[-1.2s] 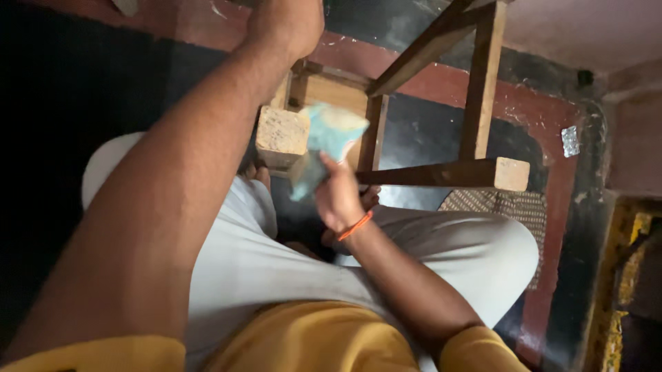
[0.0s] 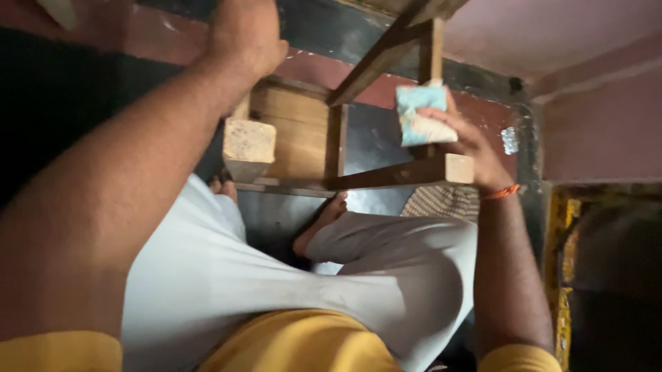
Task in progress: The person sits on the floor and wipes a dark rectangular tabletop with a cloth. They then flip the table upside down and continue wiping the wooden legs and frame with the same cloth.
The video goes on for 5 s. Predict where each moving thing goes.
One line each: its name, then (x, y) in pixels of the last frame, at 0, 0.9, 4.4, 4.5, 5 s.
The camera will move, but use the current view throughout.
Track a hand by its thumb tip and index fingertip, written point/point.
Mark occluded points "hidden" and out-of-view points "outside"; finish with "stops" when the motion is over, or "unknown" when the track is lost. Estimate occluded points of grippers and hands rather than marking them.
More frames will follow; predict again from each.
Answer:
light blue patterned cloth: (424, 116) (436, 120) (445, 85) (442, 94) (453, 87)
right hand: (437, 151)/(423, 116) (457, 138)/(444, 111) (428, 82)/(434, 70) (425, 101)/(430, 87) (433, 85)/(431, 86)

